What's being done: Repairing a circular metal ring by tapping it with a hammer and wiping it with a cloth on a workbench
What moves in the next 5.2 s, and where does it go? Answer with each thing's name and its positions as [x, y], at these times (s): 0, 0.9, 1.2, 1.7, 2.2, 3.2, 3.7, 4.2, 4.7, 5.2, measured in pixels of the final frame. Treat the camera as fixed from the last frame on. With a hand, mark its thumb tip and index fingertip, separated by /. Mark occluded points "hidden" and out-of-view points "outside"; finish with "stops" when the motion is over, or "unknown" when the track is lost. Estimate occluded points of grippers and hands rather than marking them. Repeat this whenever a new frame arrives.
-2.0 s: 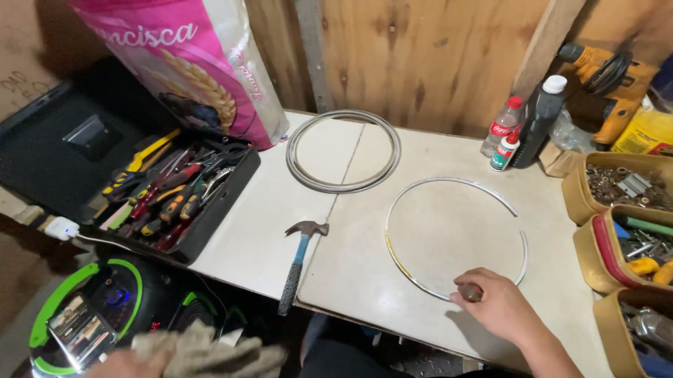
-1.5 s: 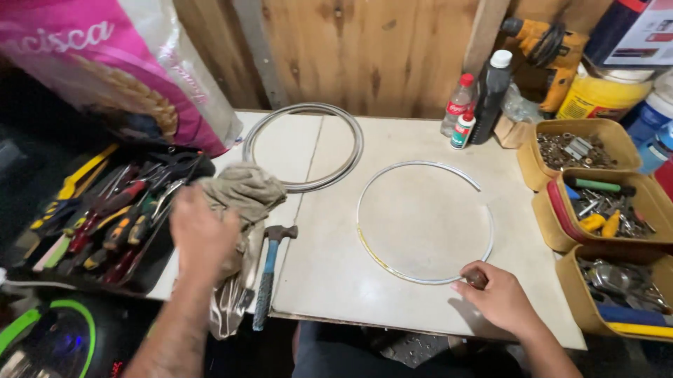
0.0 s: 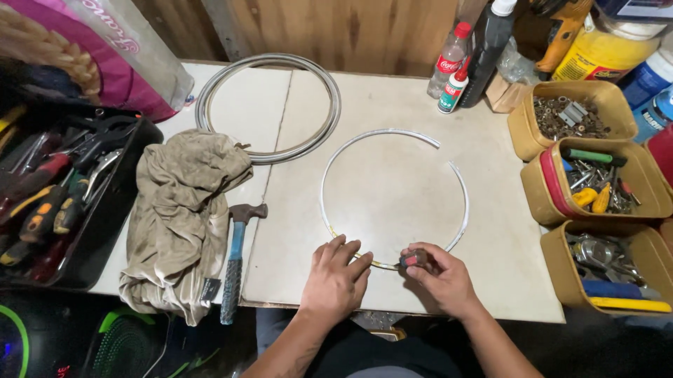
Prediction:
stubby red and black screwdriver: [412, 260] [422, 264] [426, 264] [418, 267] [421, 267] [414, 269] [417, 266] [415, 267] [410, 255] [410, 260]
left hand: [365, 268]/[370, 255] [366, 268]/[369, 255] [366, 267]/[368, 255] [368, 265]/[366, 256] [367, 264]/[365, 258] [368, 264]/[364, 260] [367, 265]/[365, 258] [368, 266]/[365, 259] [320, 252]/[311, 237] [251, 260]/[237, 246]
right hand: [409, 270]/[410, 247] [419, 274]/[421, 256] [422, 274]/[424, 257] [416, 278]/[417, 260] [418, 279]/[419, 260] [412, 280]/[412, 262] [413, 278]/[415, 261] [409, 278]/[415, 257] [408, 266]/[412, 242] [405, 272]/[408, 247]

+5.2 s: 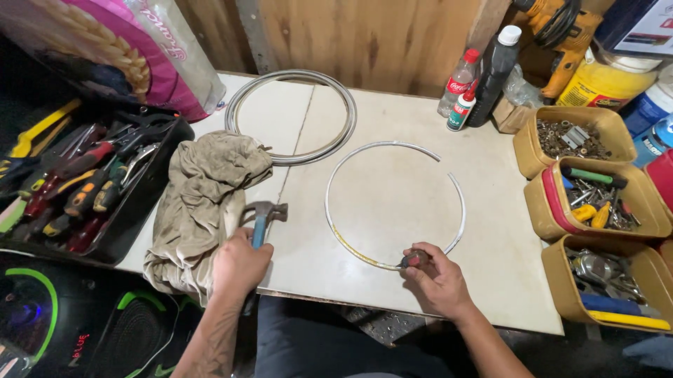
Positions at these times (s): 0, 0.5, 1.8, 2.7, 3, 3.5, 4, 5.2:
blue-handled claw hammer: [256, 248] [320, 263] [377, 285] [359, 259] [334, 262] [354, 271] [401, 274] [362, 270]
left hand: [265, 247]/[252, 235] [327, 268]/[326, 252] [376, 297]/[383, 277] [366, 266]/[372, 248] [342, 268]/[344, 248] [360, 279]/[366, 260] [393, 288]/[419, 261] [364, 279]/[363, 273]
right hand: [408, 272]/[412, 249] [407, 274]/[411, 248] [405, 277]/[409, 257] [409, 272]/[417, 253] [406, 275]/[412, 256] [404, 275]/[410, 257] [408, 274]/[409, 263] [411, 276]/[414, 258]

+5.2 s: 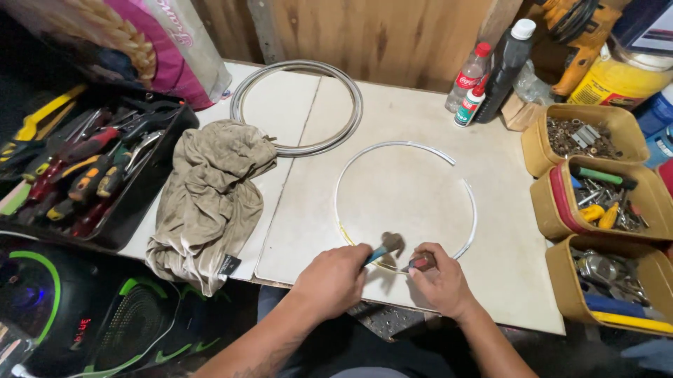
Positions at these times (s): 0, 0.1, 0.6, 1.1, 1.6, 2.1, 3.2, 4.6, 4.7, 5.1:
thin open metal ring: [405, 207] [405, 206] [392, 187] stops
blue-handled claw hammer: [363, 262] [354, 272] [350, 274] [351, 272] [351, 272] [352, 271] [356, 263] [408, 264] [420, 268] [386, 239]
stubby red and black screwdriver: [421, 262] [421, 261] [431, 248] [433, 244] [429, 242] [426, 247] [425, 248] [420, 247] [425, 250] [430, 244]
left hand: [365, 271]/[364, 266] [356, 276]/[357, 268] [354, 279]/[355, 261] [355, 279]/[356, 264] [355, 278]/[356, 264] [357, 277]/[357, 264] [361, 269]/[363, 254] [397, 282]/[416, 260] [404, 291]/[424, 265] [390, 250]/[398, 227]
right hand: [412, 270]/[415, 253] [412, 269]/[414, 249] [421, 255]/[427, 240] [425, 251]/[432, 235] [424, 250]/[430, 234] [420, 256]/[422, 240] [417, 258]/[417, 243] [418, 259]/[416, 247] [418, 256]/[417, 244] [422, 254]/[425, 242]

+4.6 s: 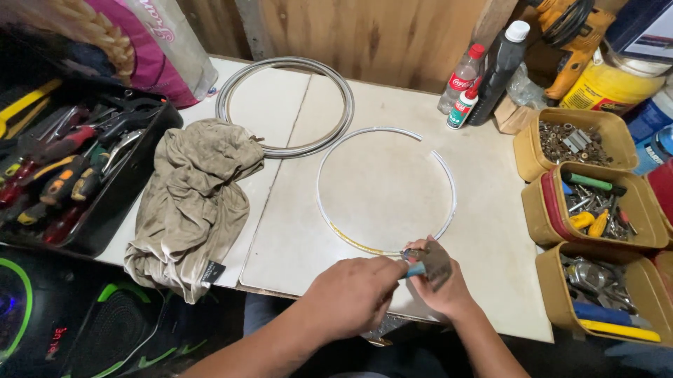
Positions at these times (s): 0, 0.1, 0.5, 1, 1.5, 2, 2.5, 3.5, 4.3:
blue-handled claw hammer: [397, 275] [409, 281] [374, 250] [365, 258] [374, 266] [375, 271] [388, 276] [354, 265] [359, 269]
left hand: [386, 294]/[405, 271] [393, 304]/[414, 278] [379, 263]/[388, 238] [369, 268]/[373, 245] [374, 278]/[382, 257] [374, 283]/[381, 263] [381, 297]/[399, 272] [361, 273]/[361, 248] [363, 278]/[367, 255]
right hand: [409, 265]/[407, 253] [408, 263]/[408, 251] [413, 261]/[416, 249] [416, 259]/[420, 244] [412, 266]/[409, 258] [415, 271]/[409, 258] [406, 271]/[406, 252] [414, 262]/[414, 247] [409, 266]/[406, 252]

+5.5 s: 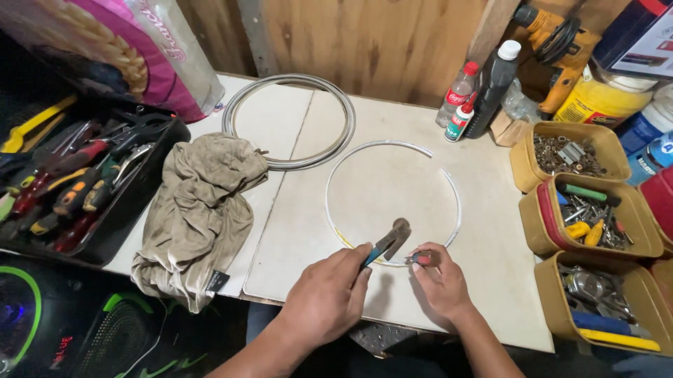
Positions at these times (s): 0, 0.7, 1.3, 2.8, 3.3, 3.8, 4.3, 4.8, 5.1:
thin open metal ring: [393, 203] [391, 203] [403, 201] [434, 168] [482, 165] [524, 191] [470, 194] [410, 224] [408, 224]
blue-handled claw hammer: [364, 262] [369, 272] [386, 283] [270, 271] stops
dirty beige cloth: [199, 217] [199, 217] [199, 217] [204, 198] [269, 142] [390, 208] [236, 370] [79, 318] [174, 154]
stubby red and black screwdriver: [424, 257] [418, 265] hidden [494, 228] [553, 235] [618, 290] [550, 264] [414, 290] [468, 292]
left hand: [368, 274]/[371, 247] [375, 285]/[378, 260] [381, 301]/[395, 270] [197, 237]/[175, 214] [287, 133]/[284, 103] [433, 242]/[432, 218] [228, 372]/[224, 373] [13, 313]/outside [161, 220]/[150, 199]
right hand: [416, 265]/[419, 251] [409, 275]/[408, 263] [407, 276]/[403, 262] [470, 218]/[469, 214] [527, 217]/[529, 211] [585, 259]/[591, 251] [522, 248]/[520, 244] [406, 290]/[403, 286] [451, 288]/[449, 278]

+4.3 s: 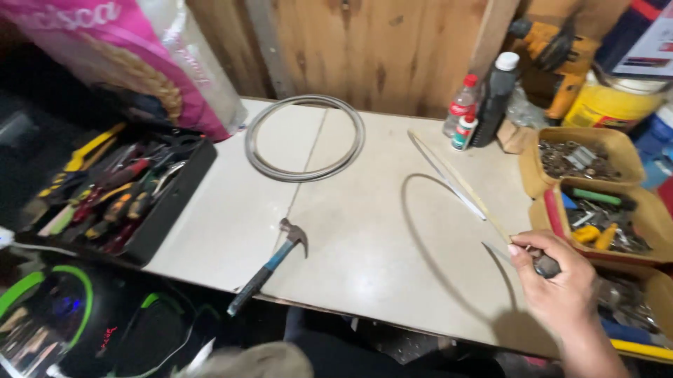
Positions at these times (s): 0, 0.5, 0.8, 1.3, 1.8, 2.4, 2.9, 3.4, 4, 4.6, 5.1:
thin open metal ring: [465, 197] [414, 230] [414, 230] [413, 227] [393, 192] [276, 261] [502, 155] [555, 180] [561, 160] [556, 184] [430, 220]
blue-handled claw hammer: [272, 262] [272, 262] [272, 262] [288, 245] [277, 258] [214, 295] [289, 231] [272, 215] stops
dirty beige cloth: [250, 362] [120, 308] [202, 168] [209, 196] [209, 196] [209, 196] [209, 196] [214, 187] [333, 200] [240, 300] [130, 326]
stubby red and black screwdriver: [544, 264] [419, 293] [473, 296] [468, 269] [464, 239] [395, 259] [556, 273] hidden hidden [616, 305] hidden
left hand: [242, 361]/[239, 364] [72, 296]/[47, 315] [189, 223]/[180, 205] [328, 258]/[332, 239] [281, 281]/[273, 273] [227, 321]/[211, 304] [291, 245]/[285, 234] [207, 207]/[203, 198] [406, 212]/[405, 197] [291, 339]/[300, 307] [78, 307]/[70, 304]
right hand: [515, 248]/[514, 244] [411, 293]/[408, 290] [456, 292]/[455, 282] [460, 263]/[474, 282] [438, 238]/[444, 219] [382, 247]/[379, 247] [522, 245]/[534, 243] [604, 283]/[617, 286] [598, 269]/[608, 268] [591, 276]/[594, 276] [474, 261]/[473, 260]

